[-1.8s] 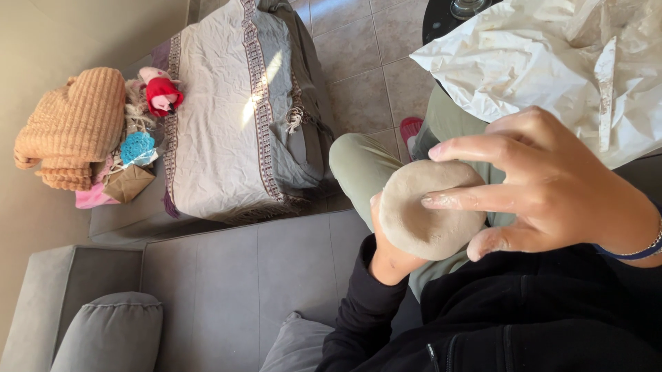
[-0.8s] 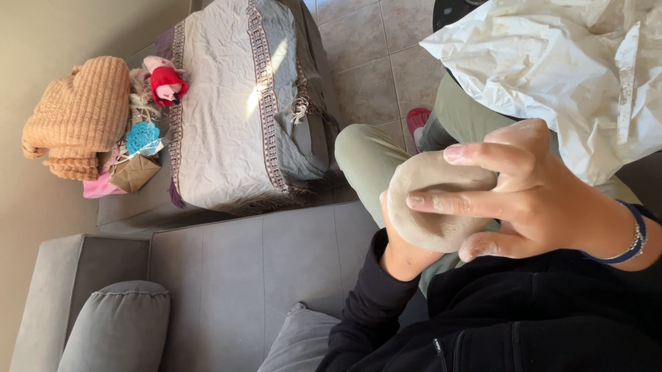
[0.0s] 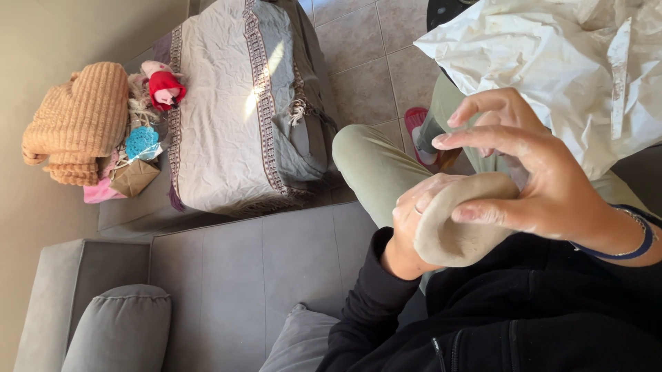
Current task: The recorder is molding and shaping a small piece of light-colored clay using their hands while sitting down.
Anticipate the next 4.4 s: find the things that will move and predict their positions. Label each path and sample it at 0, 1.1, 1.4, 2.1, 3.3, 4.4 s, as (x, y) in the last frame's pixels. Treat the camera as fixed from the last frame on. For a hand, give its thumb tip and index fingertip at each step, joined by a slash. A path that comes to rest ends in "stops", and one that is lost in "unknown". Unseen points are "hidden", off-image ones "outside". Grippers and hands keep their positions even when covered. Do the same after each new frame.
hat-shaped beige clay piece: (464, 219) (462, 210) (444, 200) (466, 215) (461, 211) (460, 207)
left hand: (491, 216)/(472, 183) (492, 201)/(468, 176) (474, 200)/(450, 162) (485, 210)/(466, 173) (479, 211)/(465, 172) (478, 195)/(461, 169)
right hand: (458, 219)/(441, 153) (437, 230)/(459, 94) (465, 184)/(479, 88) (464, 211)/(436, 152) (460, 207)/(434, 151) (461, 202)/(434, 128)

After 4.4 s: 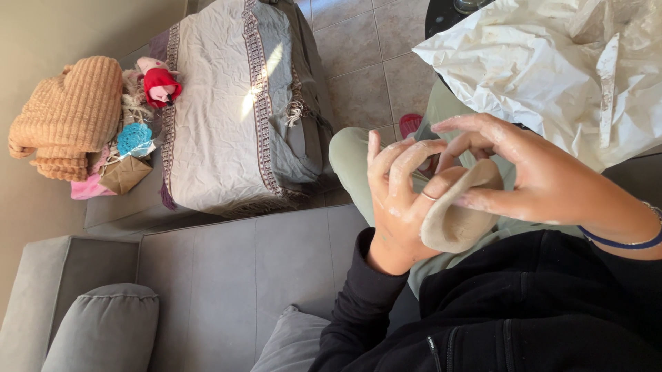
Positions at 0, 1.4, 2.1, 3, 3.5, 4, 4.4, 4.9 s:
hat-shaped beige clay piece: (461, 207) (452, 196) (399, 181) (387, 155) (423, 197) (412, 204) (409, 187) (409, 191)
left hand: (478, 195)/(464, 169) (479, 202)/(458, 155) (407, 162)/(384, 153) (414, 160)/(384, 131) (458, 220)/(440, 166) (456, 211)/(410, 168) (443, 204)/(413, 153) (446, 203)/(419, 155)
right hand: (462, 203)/(437, 130) (504, 210)/(448, 188) (455, 287)/(391, 191) (520, 160)/(473, 119) (493, 188)/(451, 180) (472, 220)/(430, 213) (506, 224)/(461, 237) (487, 219)/(439, 211)

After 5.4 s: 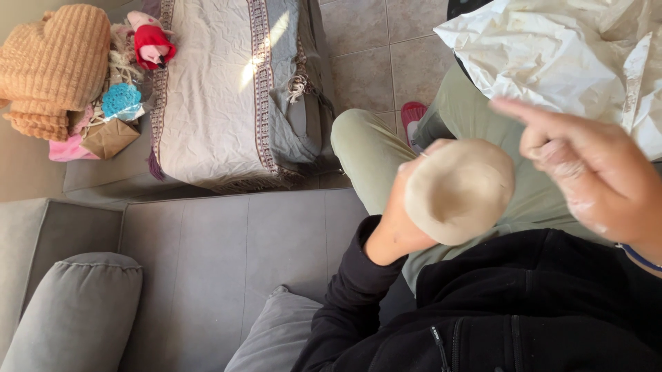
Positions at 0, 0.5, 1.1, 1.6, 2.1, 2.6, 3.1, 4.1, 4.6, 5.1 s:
hat-shaped beige clay piece: (459, 191) (474, 199) (467, 199) (503, 229) (458, 176) (460, 183) (468, 207) (454, 182) (440, 179) (451, 193)
left hand: (492, 214)/(480, 165) (495, 192)/(490, 164) (501, 223)/(494, 172) (513, 261)/(529, 204) (482, 179)/(467, 144) (486, 188)/(462, 143) (504, 215)/(498, 179) (484, 184)/(454, 141) (463, 170)/(444, 146) (478, 181)/(459, 161)
right hand: (539, 153)/(506, 107) (483, 186)/(479, 147) (502, 186)/(491, 154) (494, 202)/(485, 165) (482, 208)/(481, 146) (461, 255)/(441, 210) (525, 258)/(486, 186) (492, 240)/(468, 184) (464, 260)/(440, 206) (483, 226)/(463, 188)

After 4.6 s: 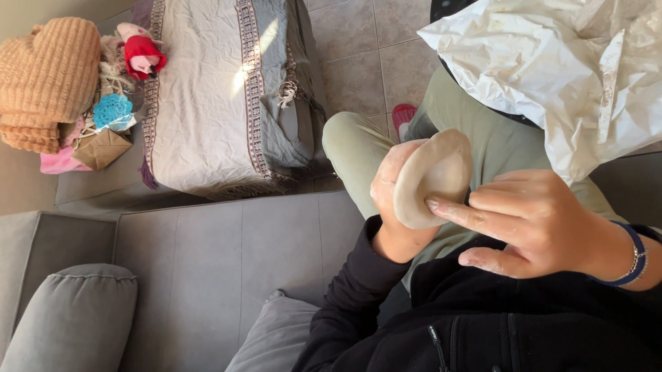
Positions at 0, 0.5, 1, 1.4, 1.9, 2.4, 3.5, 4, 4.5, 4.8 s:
hat-shaped beige clay piece: (433, 179) (444, 191) (423, 133) (452, 139) (482, 143) (483, 173) (464, 178) (454, 180) (441, 188) (458, 196)
tiny clay lump: hidden hidden hidden hidden hidden hidden hidden (519, 174) (491, 194) (556, 182)
left hand: (455, 169)/(436, 145) (470, 179)/(450, 160) (470, 159)/(449, 127) (472, 169)/(457, 128) (482, 182)/(472, 151) (498, 207)/(493, 149) (499, 176)/(463, 140) (463, 155)/(443, 142) (456, 172)/(431, 145) (496, 210)/(466, 156)
right hand: (460, 258)/(434, 205) (476, 224)/(456, 187) (510, 180)/(485, 120) (484, 181)/(472, 137) (512, 175)/(489, 155) (518, 197)/(488, 186) (505, 197)/(503, 166) (528, 199)/(471, 184) (501, 230)/(444, 221) (536, 211)/(482, 206)

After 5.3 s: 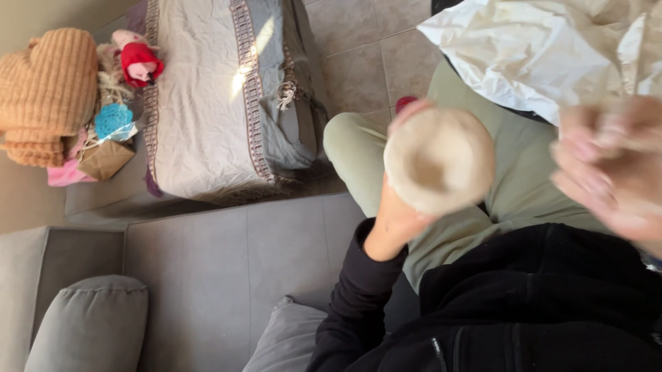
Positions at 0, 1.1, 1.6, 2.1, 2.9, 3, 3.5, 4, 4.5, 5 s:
hat-shaped beige clay piece: (440, 160) (482, 150) (474, 161) (512, 136) (525, 47) (526, 55) (538, 68) (538, 68) (554, 82) (552, 76)
left hand: (478, 191)/(428, 111) (476, 154)/(484, 104) (445, 144)/(483, 109) (509, 164)/(473, 94) (467, 143)/(471, 124) (469, 141)/(470, 122) (477, 142)/(478, 125) (523, 101)/(522, 79) (555, 97)/(551, 41) (556, 96)/(550, 39)
right hand: (636, 135)/(623, 152) (503, 161)/(515, 165) (492, 183)/(476, 181) (509, 137)/(505, 122) (532, 52)/(559, 18) (537, 64)/(559, 30) (554, 77)/(568, 33) (577, 85)/(585, 84) (593, 76)/(581, 65) (599, 116)/(613, 95)

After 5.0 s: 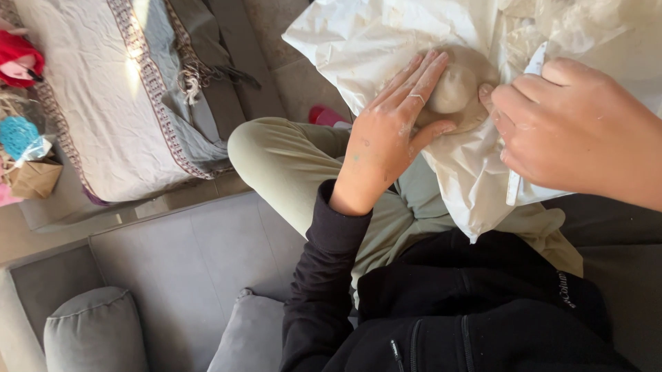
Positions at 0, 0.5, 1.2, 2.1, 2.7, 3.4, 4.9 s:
hat-shaped beige clay piece: (455, 89) (464, 92) (436, 92) (460, 114) stops
left hand: (455, 125)/(443, 53) (458, 127)/(447, 57) (503, 188)/(488, 137) (502, 216)/(482, 162) (335, 255)/(345, 156) (253, 362)/(261, 297) (380, 311)/(384, 279)
right hand: (509, 134)/(527, 104) (486, 173)/(507, 149) (451, 101)/(434, 65) (493, 156)/(462, 125) (426, 237)/(382, 226) outside (397, 308)/(397, 312)

